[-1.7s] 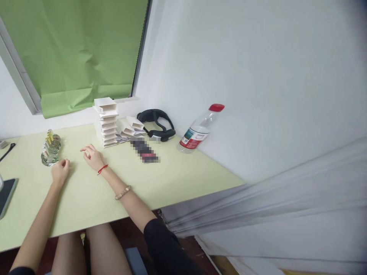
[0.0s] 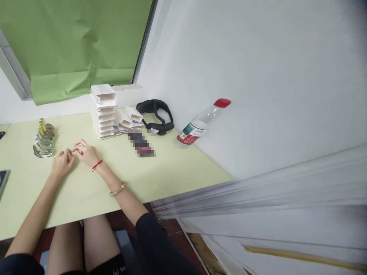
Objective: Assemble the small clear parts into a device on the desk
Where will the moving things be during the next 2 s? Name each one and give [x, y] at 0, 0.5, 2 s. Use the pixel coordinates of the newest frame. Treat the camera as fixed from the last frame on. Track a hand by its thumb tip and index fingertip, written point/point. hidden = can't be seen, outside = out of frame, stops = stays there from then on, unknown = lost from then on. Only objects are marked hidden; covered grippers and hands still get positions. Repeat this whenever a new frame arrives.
small white cardboard box: [104, 92] [104, 92] [74, 149]
left hand: [72, 156]/[71, 155] [74, 156]/[73, 155] [81, 160]/[67, 146]
right hand: [77, 151]/[73, 153] [81, 136]/[77, 137] [80, 138]/[77, 142]

